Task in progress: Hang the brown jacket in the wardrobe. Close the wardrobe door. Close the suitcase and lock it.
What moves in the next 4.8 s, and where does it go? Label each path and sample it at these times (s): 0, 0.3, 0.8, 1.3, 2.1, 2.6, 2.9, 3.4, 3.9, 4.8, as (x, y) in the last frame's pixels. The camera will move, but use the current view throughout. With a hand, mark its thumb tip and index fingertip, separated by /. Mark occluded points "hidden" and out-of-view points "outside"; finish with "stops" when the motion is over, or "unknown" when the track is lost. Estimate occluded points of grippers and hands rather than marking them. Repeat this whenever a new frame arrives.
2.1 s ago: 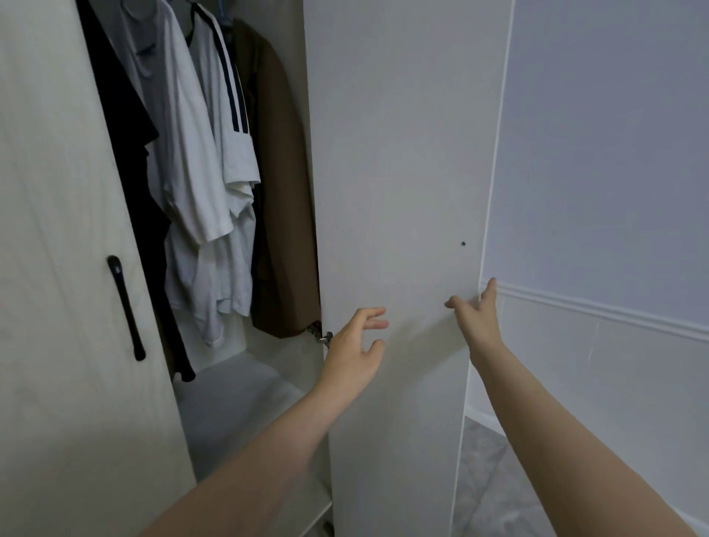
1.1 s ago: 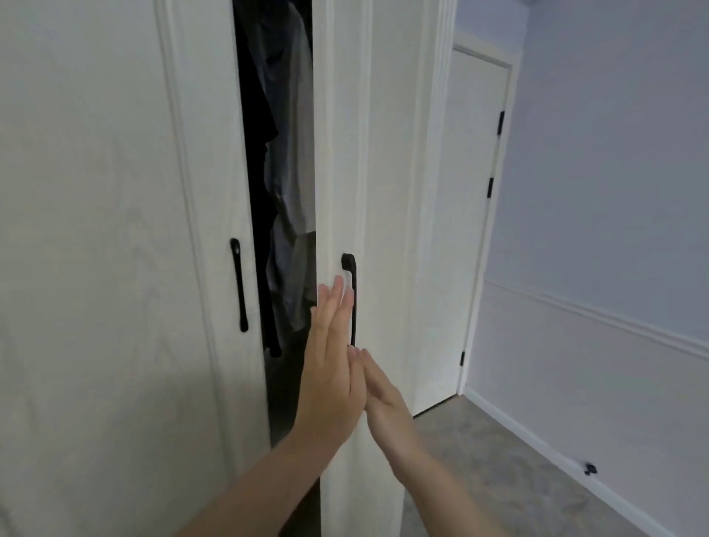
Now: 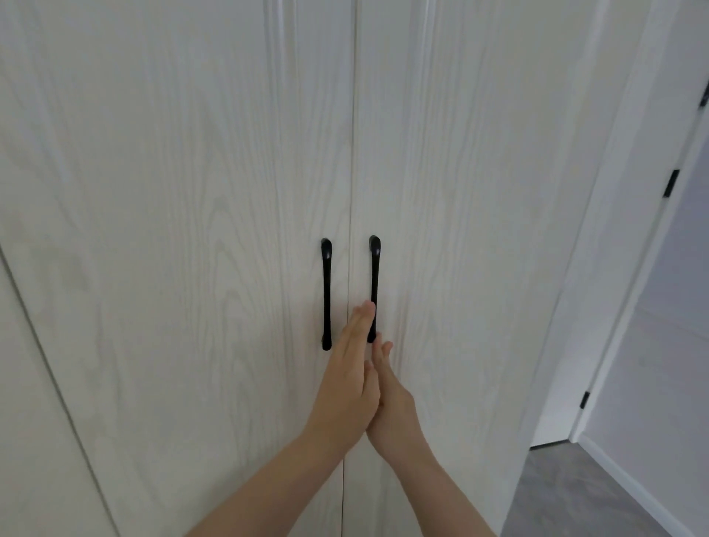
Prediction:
white wardrobe door with black handle: (460, 260) (457, 293) (457, 293) (457, 293) (457, 293) (457, 293) (457, 293) hidden hidden hidden
left hand: (366, 356)/(369, 304) (377, 375)/(385, 327) (427, 479)/(448, 439) outside outside outside outside outside outside outside
right hand: (361, 364)/(365, 335) (409, 403)/(399, 356) outside/(496, 498) outside unknown

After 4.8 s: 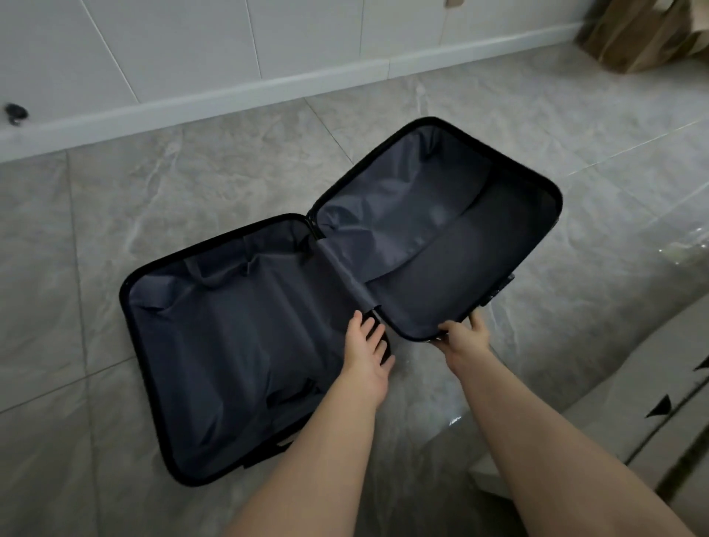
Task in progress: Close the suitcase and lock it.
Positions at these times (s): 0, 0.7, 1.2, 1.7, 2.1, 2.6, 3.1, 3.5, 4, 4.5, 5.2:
blue hard-shell suitcase: (338, 293) (338, 275) (294, 304) (294, 338) (295, 342) (315, 311) (349, 304) (341, 299) (332, 297) (339, 295) (340, 299)
left hand: (363, 311)/(378, 319) (183, 260)/(239, 251) outside/(149, 251) (125, 402)/(201, 411) (103, 391)/(130, 376) (185, 427)/(203, 417) (262, 477)/(267, 453) (144, 397)/(150, 381) (216, 387)/(215, 346) (220, 390)/(221, 367) (211, 392)/(211, 396)
right hand: (440, 331)/(465, 303) (449, 310)/(457, 283) (417, 309)/(424, 299) (424, 368)/(426, 349) (389, 386)/(388, 412) (424, 284)/(416, 313) (205, 378)/(254, 282) (283, 398)/(261, 313) (370, 403)/(324, 319) (363, 398)/(329, 314) (364, 407)/(335, 324)

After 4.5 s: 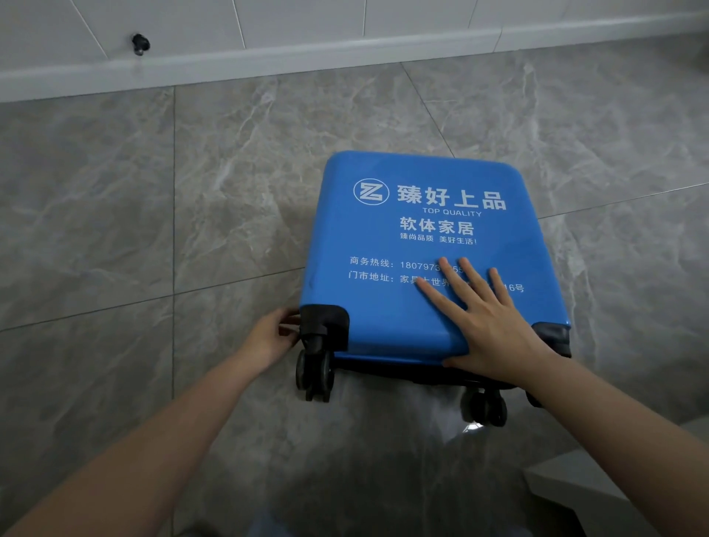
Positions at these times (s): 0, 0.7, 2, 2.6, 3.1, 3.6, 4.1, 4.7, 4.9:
blue hard-shell suitcase: (432, 264) (433, 268) (415, 262) (415, 269) (420, 275) (434, 274) (433, 270) (417, 268) (409, 268)
left hand: (299, 331)/(301, 310) (292, 331)/(289, 334) (271, 350)/(280, 346) (372, 382)/(364, 386) (380, 389)/(370, 393) (440, 384)/(410, 388) (463, 380)/(506, 302) (454, 370)/(486, 295) (434, 370)/(468, 298)
right hand: (444, 371)/(427, 278) (442, 379)/(429, 290) (418, 374)/(411, 285) (417, 379)/(408, 289) (405, 427)/(406, 434) (372, 388)/(365, 390) (381, 390)/(388, 403) (401, 391)/(411, 405) (437, 396)/(446, 411)

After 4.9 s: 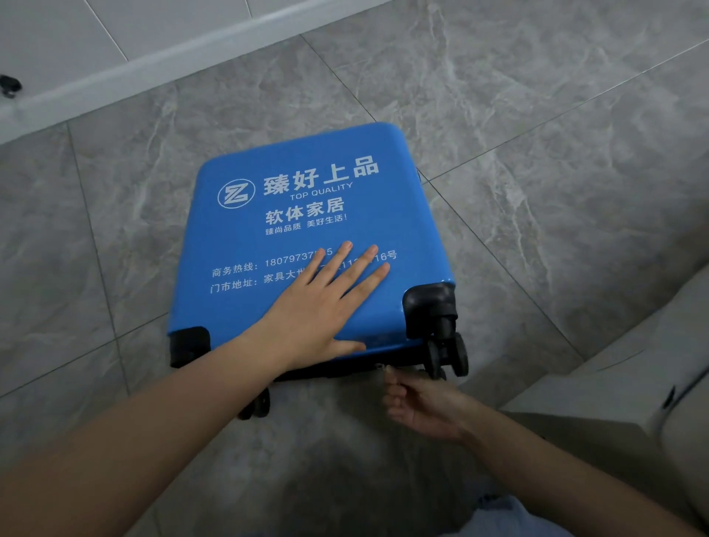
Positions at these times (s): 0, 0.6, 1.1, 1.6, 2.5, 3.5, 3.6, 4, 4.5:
blue hard-shell suitcase: (312, 249) (269, 262) (251, 271) (241, 285) (315, 246) (307, 242) (300, 247) (256, 258) (215, 298)
left hand: (366, 344)/(380, 263) (343, 301)/(328, 276) (350, 318)/(328, 240) (320, 361)/(311, 281) (333, 365)/(353, 285) (322, 350)/(343, 275) (316, 352)/(335, 279) (382, 281)/(350, 239) (342, 321)/(315, 246)
right hand: (379, 368)/(393, 379) (380, 376)/(387, 388) (337, 390)/(344, 402) (370, 329)/(375, 335) (350, 371)/(348, 382) (429, 354)/(438, 361) (442, 341)/(448, 347) (395, 337)/(393, 350) (354, 360)/(353, 364)

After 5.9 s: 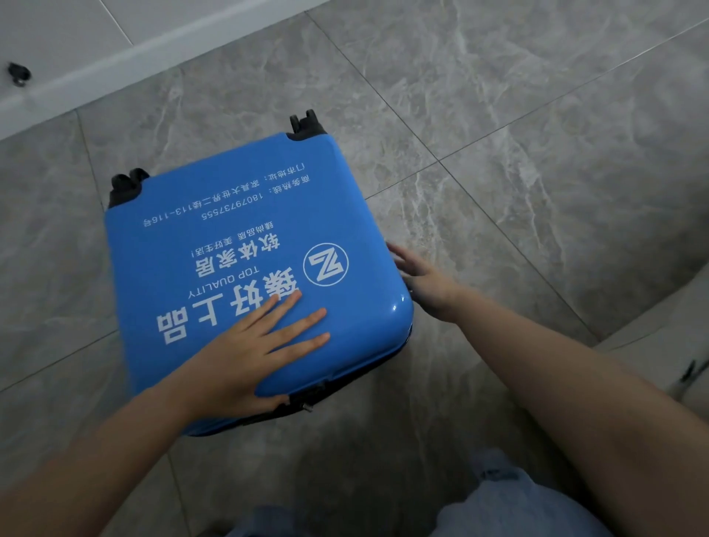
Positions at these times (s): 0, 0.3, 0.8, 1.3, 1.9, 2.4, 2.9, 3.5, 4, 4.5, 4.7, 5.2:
blue hard-shell suitcase: (257, 282) (256, 279) (267, 237) (266, 226) stops
left hand: (293, 394)/(324, 328) (293, 395)/(327, 330) (327, 321)/(347, 253) (327, 311)/(350, 245) stops
right hand: (394, 283)/(385, 245) (394, 287)/(379, 279) (440, 283)/(423, 279) (350, 335)/(345, 334) (324, 341)/(334, 343) (326, 335)/(331, 341) (327, 334)/(333, 339) (334, 330)/(340, 349) (341, 328)/(340, 343) (363, 315)/(359, 323) (364, 318)/(363, 331) (341, 333)/(343, 348)

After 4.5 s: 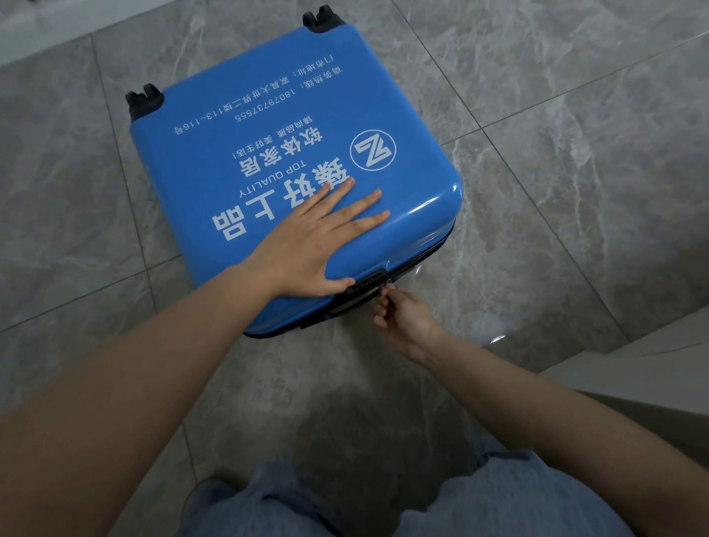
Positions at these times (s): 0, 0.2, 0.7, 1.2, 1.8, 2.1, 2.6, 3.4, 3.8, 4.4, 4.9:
blue hard-shell suitcase: (294, 180) (293, 181) (295, 184) (295, 182) (294, 182) (294, 183) (293, 183) (285, 185) (282, 226) (253, 211) (312, 288)
left hand: (353, 278)/(383, 208) (354, 279)/(383, 209) (352, 282)/(384, 213) (352, 281)/(384, 213) (352, 282)/(384, 212) (351, 282)/(384, 214) (351, 282)/(383, 213) (332, 301)/(368, 232) (305, 370)/(377, 223) (208, 148)/(207, 18) (189, 306)/(161, 183)
right hand: (385, 289)/(381, 297) (386, 293)/(384, 306) (360, 305)/(362, 322) (371, 308)/(356, 316) (366, 308)/(361, 320) (356, 305)/(364, 308) (361, 310)/(365, 322) (355, 307)/(349, 305) (368, 419)/(359, 409) (429, 298)/(403, 298) (393, 249)/(511, 235)

